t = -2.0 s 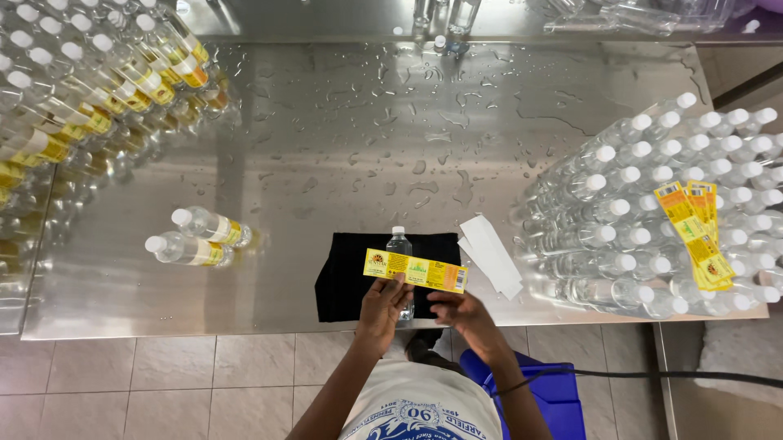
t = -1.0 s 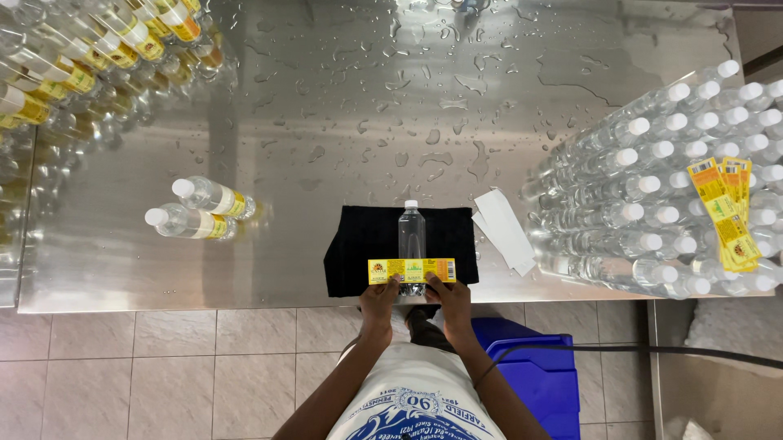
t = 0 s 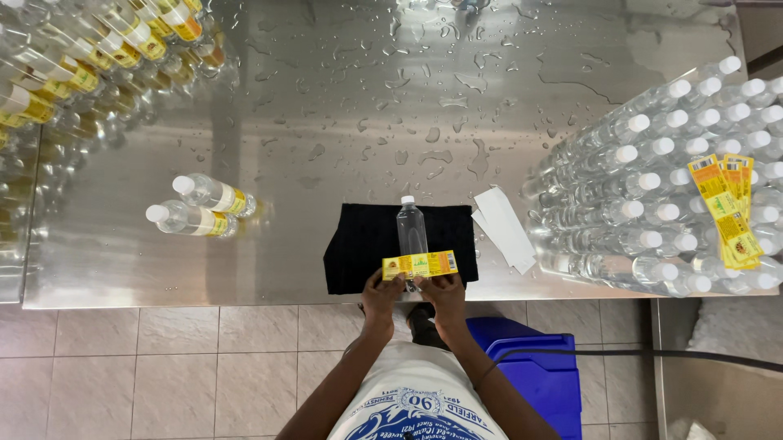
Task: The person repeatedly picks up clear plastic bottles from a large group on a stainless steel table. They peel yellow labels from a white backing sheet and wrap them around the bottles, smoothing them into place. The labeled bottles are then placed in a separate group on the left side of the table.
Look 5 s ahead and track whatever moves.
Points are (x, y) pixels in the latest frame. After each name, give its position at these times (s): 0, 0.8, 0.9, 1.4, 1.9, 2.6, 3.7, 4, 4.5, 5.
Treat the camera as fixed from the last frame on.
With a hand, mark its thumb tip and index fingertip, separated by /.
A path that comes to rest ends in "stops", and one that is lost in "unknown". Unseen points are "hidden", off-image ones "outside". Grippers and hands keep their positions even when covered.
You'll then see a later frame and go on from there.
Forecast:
clear plastic bottle with white cap: (414, 244) (329, 247) (325, 256) (257, 278) (204, 243) (209, 204) stops
clear plastic bottle with white cap: (589, 215) (589, 215) (589, 215) (589, 215) (589, 215) (589, 215) (561, 202) (430, 214) (403, 244) (399, 242)
yellow label: (420, 265) (373, 261) (359, 271) (287, 282) (220, 242) (228, 208) stops
yellow label: hidden hidden hidden hidden hidden (738, 204) (732, 201) (589, 224) (464, 235) (439, 240)
white backing strip: hidden hidden hidden hidden hidden hidden (739, 201) (596, 224) (468, 235) (441, 241)
left hand: (405, 271)/(386, 269) (344, 254)/(341, 222) (345, 265)/(338, 232) (260, 274)/(252, 255) (225, 237)/(167, 230) (242, 189)/(168, 222) (574, 217)/(557, 180) (434, 203)/(410, 191) (403, 218)/(393, 206) (424, 230)/(425, 221)
right hand: (411, 276)/(432, 267) (364, 303)/(379, 269) (356, 293)/(366, 260) (299, 301)/(295, 262) (428, 276)/(433, 255) (702, 242)/(708, 230) (745, 222)/(747, 218) (604, 235)/(597, 221) (485, 244)/(485, 227) (432, 244)/(451, 215)

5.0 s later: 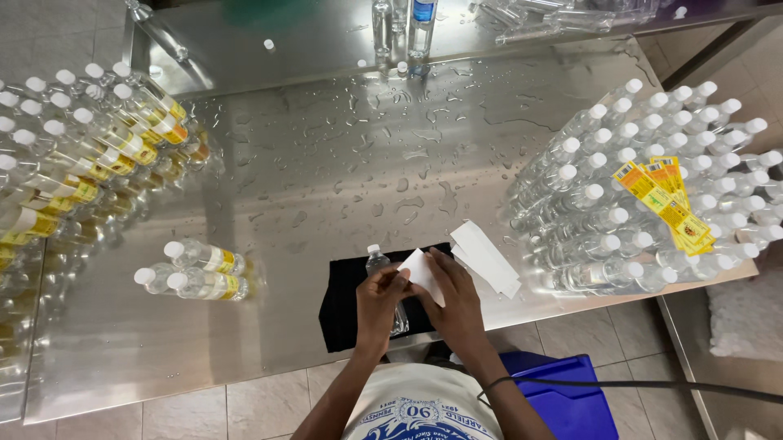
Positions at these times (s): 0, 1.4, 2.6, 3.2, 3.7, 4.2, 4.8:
yellow label: (423, 279) (427, 276) (461, 263) (584, 262) (465, 270) (391, 290) (388, 306)
white backing strip: (423, 279) (424, 274) (456, 268) (469, 247) (482, 259) stops
left hand: (407, 271)/(408, 263) (397, 261)/(398, 248) (454, 260)/(463, 251) (430, 228)/(429, 226) (452, 261)/(464, 271) (379, 296)/(383, 298) (377, 311)/(383, 318)
right hand: (416, 283)/(428, 254) (468, 284)/(460, 298) (464, 268)/(458, 264) (621, 276)/(616, 277) (493, 298)/(477, 290) (453, 293)/(448, 257) (399, 309)/(402, 320)

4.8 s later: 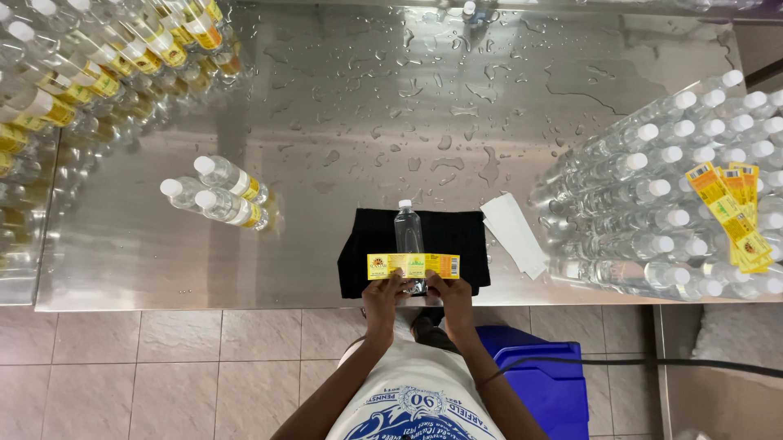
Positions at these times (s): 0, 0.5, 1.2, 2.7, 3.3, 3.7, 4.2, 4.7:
clear plastic bottle with white cap: (410, 248) (410, 248) (410, 248) (346, 278) (225, 265) (199, 234) (210, 231) (210, 231)
yellow label: (414, 265) (413, 267) (414, 269) (379, 295) (248, 267) (225, 240) (230, 235) (230, 235)
yellow label: hidden hidden hidden hidden hidden hidden (721, 201) (704, 197)
left hand: (402, 268)/(406, 276) (405, 270)/(403, 283) (404, 271)/(404, 283) (356, 289)/(352, 253) (239, 256)/(205, 249) (208, 229)/(172, 224) (258, 243)/(230, 274) (586, 199)/(587, 152)
right hand: (425, 270)/(426, 282) (424, 267)/(426, 278) (422, 267)/(426, 276) (360, 314)/(368, 251) (386, 296)/(387, 268) (533, 268)/(534, 253) (717, 224)/(730, 217) (714, 226)/(722, 223)

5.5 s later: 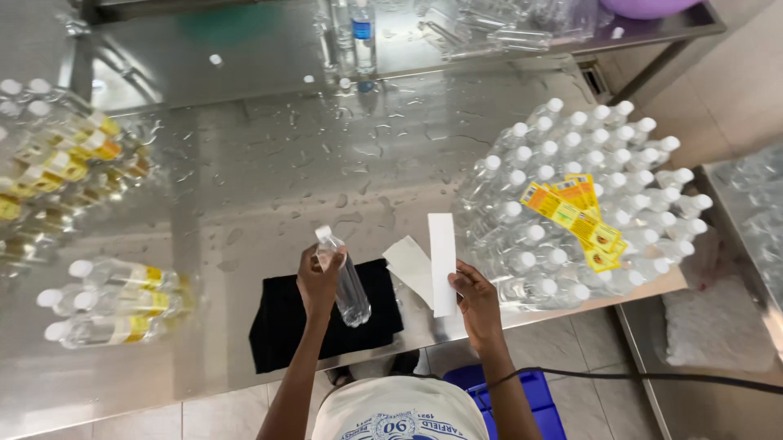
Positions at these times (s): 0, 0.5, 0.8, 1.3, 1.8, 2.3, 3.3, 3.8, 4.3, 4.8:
clear plastic bottle with white cap: (343, 276) (332, 310) stops
yellow label: (442, 264) (359, 294) (344, 298) (340, 304) (353, 305) (326, 293) (379, 310) (489, 285) (421, 280) (360, 311)
white backing strip: (442, 264) (363, 294) (349, 296) (347, 302) (360, 303) (331, 292) (378, 306) (401, 259) (426, 275) (426, 275)
left hand: (343, 252)/(320, 247) (313, 272)/(318, 269) (315, 281)/(319, 274) (329, 295)/(333, 287) (340, 300)/(347, 294) (307, 280)/(307, 264) (365, 295)/(378, 289) (366, 248)/(375, 259) (406, 272)/(418, 283) (348, 307)/(351, 308)
right hand: (455, 280)/(453, 264) (379, 297)/(376, 279) (357, 304)/(355, 281) (333, 305)/(334, 279) (360, 296)/(354, 285) (389, 315)/(385, 320) (385, 303)/(379, 293) (529, 298)/(527, 294) (443, 316)/(427, 313) (428, 298)/(421, 280)

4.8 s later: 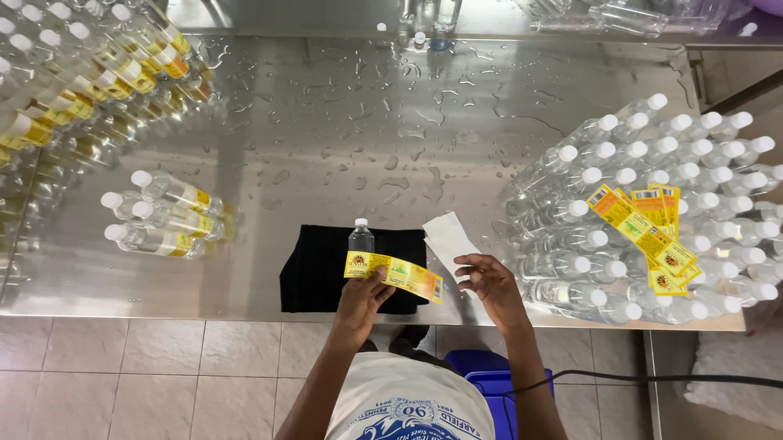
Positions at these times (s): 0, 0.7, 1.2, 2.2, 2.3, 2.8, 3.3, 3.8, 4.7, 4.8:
clear plastic bottle with white cap: (361, 263) (361, 263) (361, 263) (361, 263) (361, 263) (361, 251) (295, 262) (237, 295) (187, 257) (190, 246)
yellow label: (394, 274) (358, 283) (360, 283) (360, 284) (358, 284) (361, 275) (319, 284) (257, 314) (198, 260) (203, 248)
left hand: (384, 267)/(386, 268) (347, 281)/(333, 274) (350, 283)/(337, 280) (350, 284)/(334, 277) (351, 284)/(334, 276) (349, 291)/(331, 270) (284, 261)/(301, 232) (232, 302)/(236, 268) (222, 243)/(151, 258) (219, 233)/(160, 260)
right hand: (466, 277)/(461, 257) (378, 285)/(382, 289) (378, 285)/(384, 288) (377, 285)/(384, 289) (365, 287)/(380, 289) (356, 288)/(388, 279) (318, 310)/(378, 263) (261, 330)/(265, 275) (466, 307)/(470, 290) (535, 297)/(536, 281)

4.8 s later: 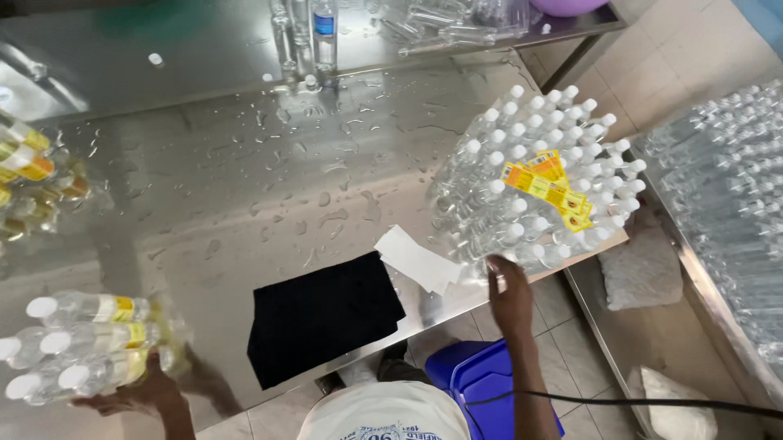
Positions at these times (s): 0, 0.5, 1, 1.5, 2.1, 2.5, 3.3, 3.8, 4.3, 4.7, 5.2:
clear plastic bottle with white cap: (494, 243) (494, 243) (494, 243) (488, 243) (486, 244) (487, 245) (381, 262) (333, 304) stops
yellow label: hidden hidden hidden hidden hidden hidden (582, 162) (606, 152) (423, 258) (361, 283) (352, 295)
stack of yellow labels: (551, 188) (548, 177) (539, 175) (554, 174) (551, 173) (595, 162) (590, 161) (595, 178) stops
left hand: (152, 341)/(82, 404) (403, 277)/(370, 259) (486, 258)/(481, 222) (489, 257)/(480, 225) (489, 258)/(479, 222) (489, 259)/(482, 228) (395, 276)/(370, 259) (341, 300)/(313, 300) (367, 268)/(355, 247) (331, 282)/(329, 275) (342, 295)/(342, 284)
right hand: (492, 272)/(487, 258) (546, 197)/(544, 191) (542, 198)/(542, 186) (546, 196)/(565, 187) (543, 197)/(563, 175) (583, 186)/(604, 165) (586, 179)/(590, 171) (615, 165)/(611, 188) (435, 264)/(431, 248) (372, 297)/(377, 263) (347, 304)/(345, 272)

